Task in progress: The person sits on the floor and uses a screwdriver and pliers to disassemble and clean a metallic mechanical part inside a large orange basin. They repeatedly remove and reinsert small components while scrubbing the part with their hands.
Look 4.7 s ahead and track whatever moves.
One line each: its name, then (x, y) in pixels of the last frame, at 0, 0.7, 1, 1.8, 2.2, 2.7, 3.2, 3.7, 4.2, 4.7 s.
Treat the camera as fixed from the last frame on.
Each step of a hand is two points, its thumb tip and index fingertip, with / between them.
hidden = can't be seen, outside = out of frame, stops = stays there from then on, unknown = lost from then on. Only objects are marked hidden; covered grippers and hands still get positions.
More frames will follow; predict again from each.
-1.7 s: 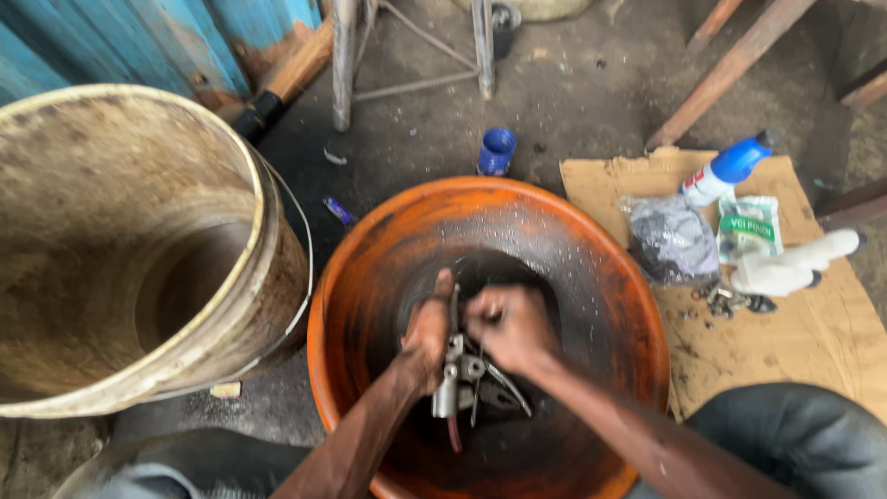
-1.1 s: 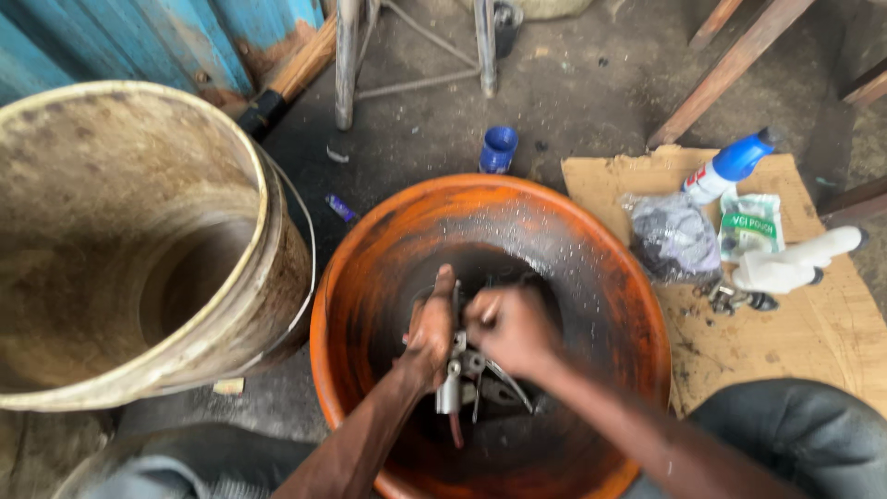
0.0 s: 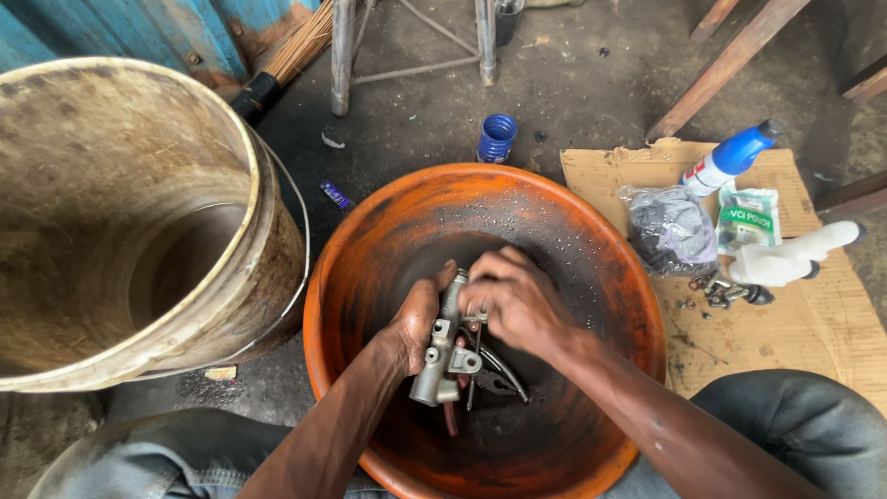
small reddish sandpaper piece: hidden hidden (474, 290) hidden hidden hidden hidden (484, 286) (499, 316) (510, 307)
left hand: (448, 266)/(471, 311) (443, 261)/(464, 301) (434, 254)/(468, 305) (454, 257)/(464, 276) (452, 264)/(470, 314) (450, 272)/(487, 311) (451, 267)/(483, 312) (437, 261)/(474, 299) (456, 264)/(479, 305) (477, 285)/(479, 336)
right hand: (494, 302)/(466, 311) (481, 306)/(463, 305) (480, 298)/(474, 290) (479, 312)/(466, 300) (552, 293)/(534, 290) (480, 293)/(467, 285) (488, 288)/(464, 282) (508, 289)/(488, 285) (515, 329)/(508, 303) (533, 327)/(535, 314)

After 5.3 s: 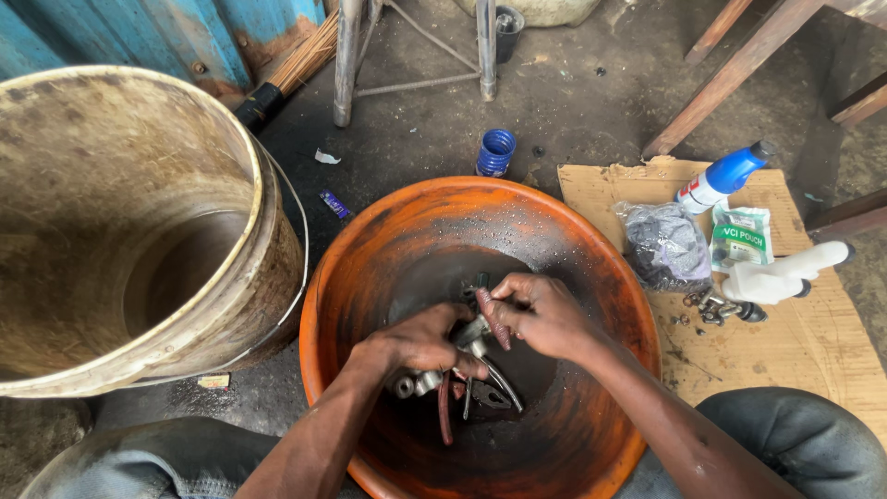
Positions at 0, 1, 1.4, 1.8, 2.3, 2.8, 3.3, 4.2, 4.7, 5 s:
silver metal master cylinder: (441, 358) (443, 364) (436, 343) (435, 346) (434, 358) (436, 359) (437, 350) (433, 347) (428, 339) (437, 340)
small reddish sandpaper piece: (492, 316) (472, 297) hidden hidden hidden hidden hidden hidden hidden hidden
left hand: (485, 373)/(469, 323) (485, 338)/(472, 345) (462, 310)/(441, 306) (465, 331)/(457, 319) (473, 345)/(462, 346) (473, 352)/(455, 339) (470, 342)/(464, 317) (458, 350)/(465, 334) (464, 328)/(456, 309) (477, 358)/(457, 313)
right hand: (490, 309)/(489, 306) (480, 303)/(476, 303) (526, 293)/(542, 295) (496, 305)/(490, 290) (486, 319)/(476, 307) (494, 310)/(480, 300) (508, 313)/(503, 299) (486, 321)/(475, 311) (522, 304)/(517, 293) (511, 327)/(505, 310)

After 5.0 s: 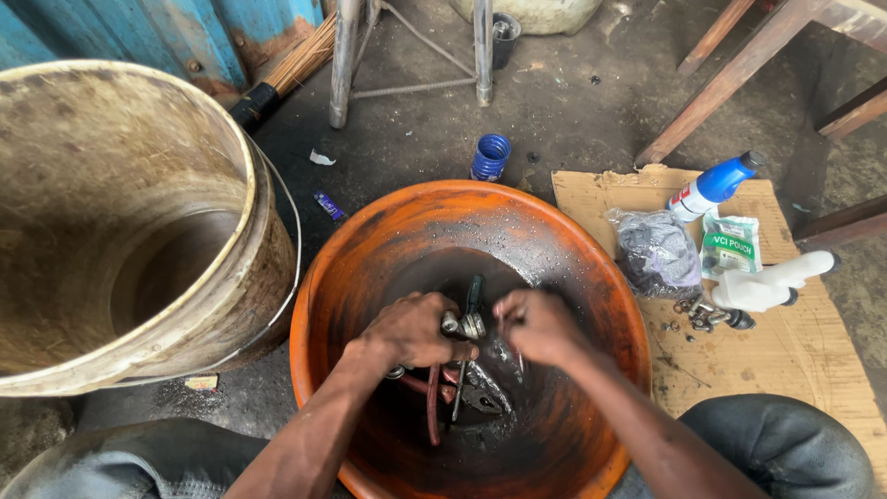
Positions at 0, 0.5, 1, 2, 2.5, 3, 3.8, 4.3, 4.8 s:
left hand: (470, 361)/(451, 316) (469, 358)/(439, 341) (470, 354)/(440, 339) (464, 362)/(445, 347) (454, 365)/(445, 343) (460, 355)/(444, 344) stops
right hand: (504, 330)/(498, 314) (478, 307)/(480, 306) (471, 298)/(475, 295) (476, 304)/(484, 302) (486, 317)/(487, 314) (520, 326)/(503, 321) (468, 320)/(476, 312) (497, 345)/(496, 310) (494, 309)/(496, 313)

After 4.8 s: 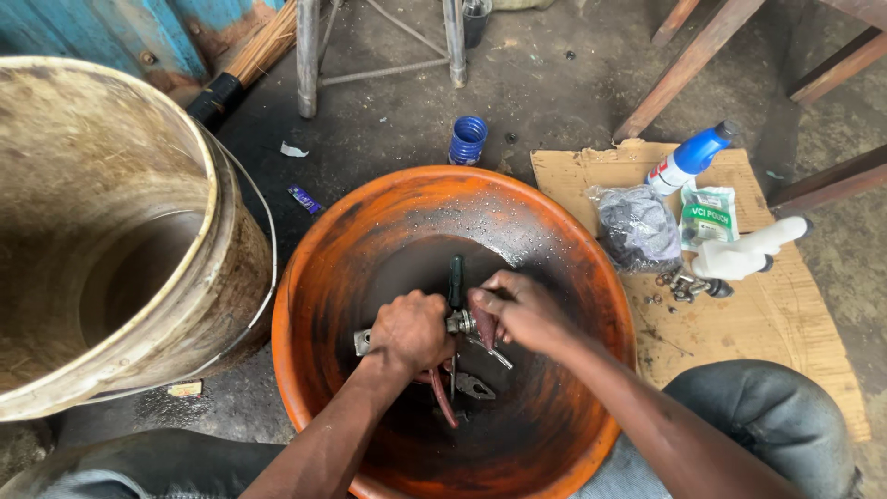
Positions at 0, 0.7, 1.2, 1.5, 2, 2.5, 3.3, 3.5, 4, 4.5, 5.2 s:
right hand: (480, 299)/(482, 303) (468, 312)/(477, 306) (481, 286)/(484, 284) (503, 315)/(497, 298) (471, 318)/(480, 311) (497, 272)/(500, 265) (481, 310)/(481, 305) (480, 304)/(482, 295) (473, 298)/(479, 291) (497, 291)/(498, 288) (479, 296)/(484, 295)

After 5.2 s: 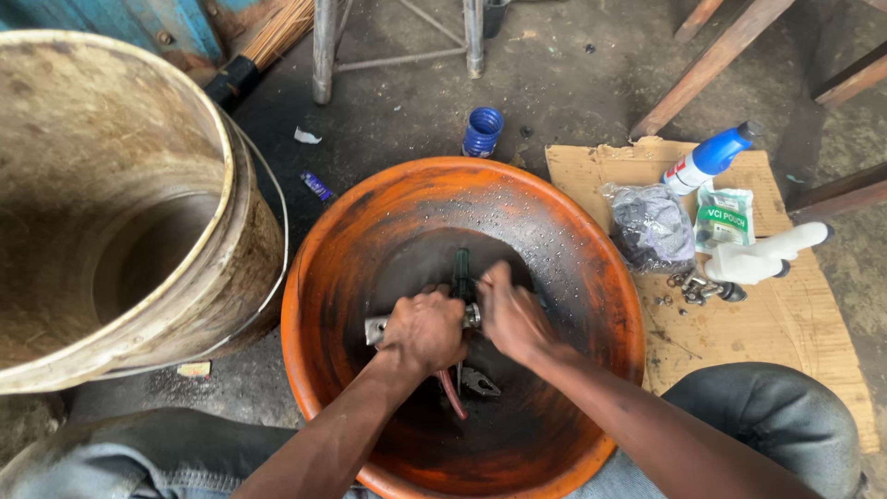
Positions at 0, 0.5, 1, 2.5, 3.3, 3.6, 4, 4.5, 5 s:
small reddish sandpaper piece: hidden hidden (503, 314) hidden hidden hidden hidden (504, 290) hidden
left hand: (452, 345)/(447, 329) (457, 342)/(451, 317) (480, 356)/(451, 307) (453, 354)/(443, 333) (462, 349)/(454, 314) (461, 356)/(451, 323) (457, 361)/(451, 320) (477, 345)/(457, 307) (471, 353)/(461, 310)
right hand: (489, 292)/(494, 291) (528, 282)/(531, 282) (510, 308)/(497, 281) (482, 298)/(480, 287) (490, 288)/(492, 286) (486, 287)/(485, 282) (490, 280)/(489, 271) (524, 313)/(513, 278) (506, 307)/(480, 317)

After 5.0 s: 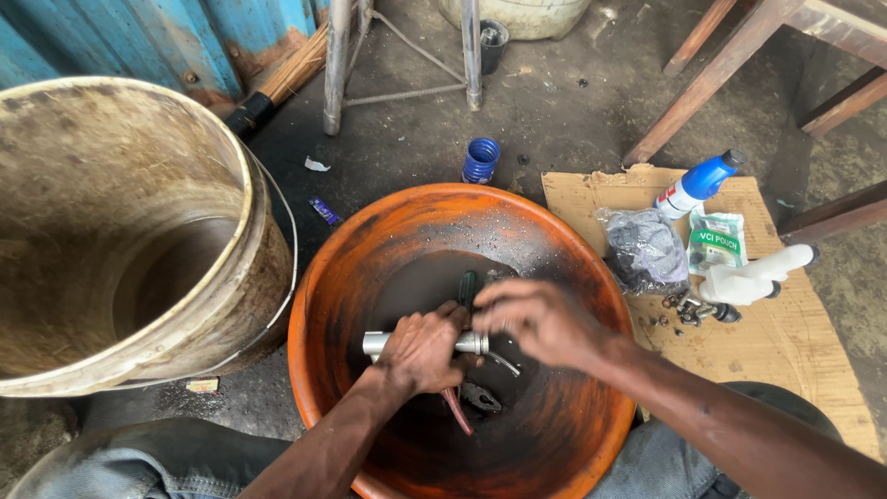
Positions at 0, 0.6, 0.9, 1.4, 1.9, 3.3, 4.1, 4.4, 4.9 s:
silver metal master cylinder: (424, 342) (417, 326) (420, 326) (420, 328) (420, 335) (421, 324) (429, 318) stops
small reddish sandpaper piece: hidden hidden hidden hidden hidden hidden (475, 294) (476, 270) (458, 293)
left hand: (467, 364)/(459, 323) (450, 354)/(458, 319) (454, 350)/(460, 312) (453, 338)/(459, 309) (454, 353)/(463, 324) (463, 324)/(451, 311) (462, 320)/(443, 306) (463, 331)/(448, 307) (468, 328)/(460, 310)
right hand: (501, 320)/(476, 329) (514, 333)/(479, 341) (515, 304)/(483, 311) (543, 323)/(503, 312) (507, 327)/(469, 331) (505, 326)/(476, 326) (522, 291)/(489, 287) (495, 282)/(478, 266) (490, 309)/(468, 297)

